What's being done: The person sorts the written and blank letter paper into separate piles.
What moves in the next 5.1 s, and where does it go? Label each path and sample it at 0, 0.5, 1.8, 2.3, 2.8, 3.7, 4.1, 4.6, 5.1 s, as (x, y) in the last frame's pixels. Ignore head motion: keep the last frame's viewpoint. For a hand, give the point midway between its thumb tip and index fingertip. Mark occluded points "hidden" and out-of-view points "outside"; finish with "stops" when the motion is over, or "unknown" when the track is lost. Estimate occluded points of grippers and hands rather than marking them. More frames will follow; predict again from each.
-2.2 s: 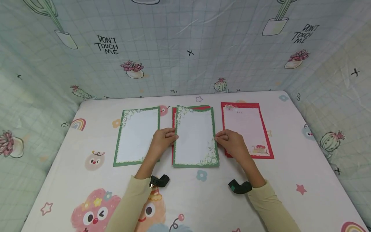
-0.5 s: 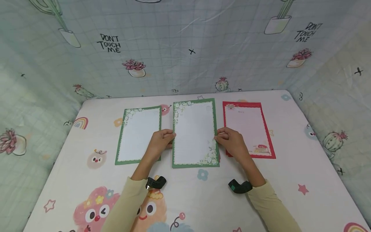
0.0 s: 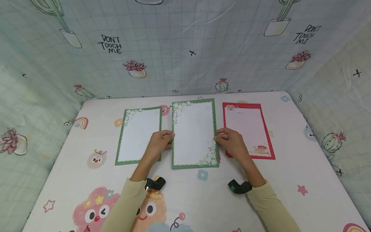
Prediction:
green-bordered letter paper: (194, 133) (192, 134) (179, 132) (169, 132) (158, 132) (146, 133) (145, 134) (146, 137) (145, 138)
left hand: (173, 135) (171, 135) (158, 133) (148, 133) (137, 133) (124, 136) (122, 137) (123, 139) (122, 140)
right hand: (214, 136) (212, 136) (197, 133) (187, 133) (177, 133) (166, 135) (165, 137) stops

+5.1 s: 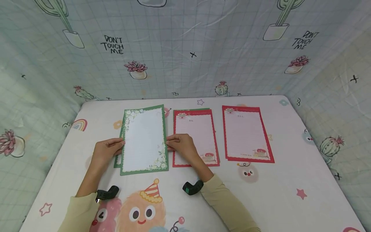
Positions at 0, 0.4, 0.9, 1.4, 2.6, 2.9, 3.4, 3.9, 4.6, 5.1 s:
left hand: (121, 141) (120, 141) (116, 138) (117, 134) (142, 136) (160, 139) (169, 139) (172, 139) stops
right hand: (164, 141) (163, 141) (158, 139) (157, 136) (191, 135) (205, 139) (213, 139) (215, 139) (213, 138) (212, 137)

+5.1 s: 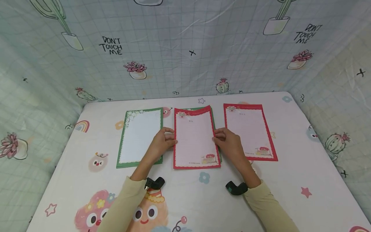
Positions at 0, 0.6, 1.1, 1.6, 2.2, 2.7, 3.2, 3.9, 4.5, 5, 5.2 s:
red-bordered letter paper: (195, 138) (197, 137) (198, 133) (199, 132) (205, 131) (214, 132) (224, 133) (240, 133) (244, 129) (246, 125) (246, 123)
left hand: (175, 137) (176, 136) (177, 137) (179, 135) (185, 133) (193, 134) (202, 135) (218, 137) (221, 134) (223, 131) (224, 130)
right hand: (213, 136) (216, 134) (217, 133) (219, 132) (225, 130) (234, 131) (244, 134) (262, 132) (267, 126) (268, 122) (269, 120)

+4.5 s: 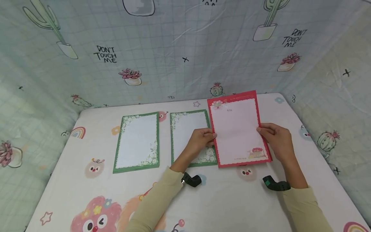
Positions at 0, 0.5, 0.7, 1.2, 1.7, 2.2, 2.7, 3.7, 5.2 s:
red-bordered letter paper: (238, 130) (239, 126) (239, 124) (241, 122) (239, 127) (240, 129) (240, 130) (242, 131) (243, 131)
left hand: (216, 136) (217, 133) (218, 131) (220, 129) (220, 131) (220, 131) (219, 129) (221, 131) (174, 141)
right hand: (259, 127) (260, 122) (261, 120) (262, 118) (261, 124) (262, 125) (260, 127) (262, 131) (220, 140)

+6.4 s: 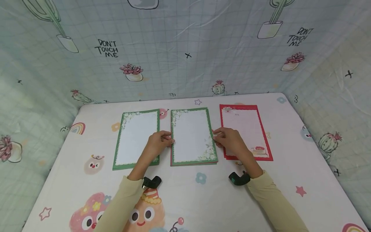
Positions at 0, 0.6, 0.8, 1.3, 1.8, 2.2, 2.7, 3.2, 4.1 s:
green-bordered letter paper: (192, 135) (194, 135) (193, 134) (195, 133) (195, 133) (194, 138) (196, 137) (194, 134) (185, 131)

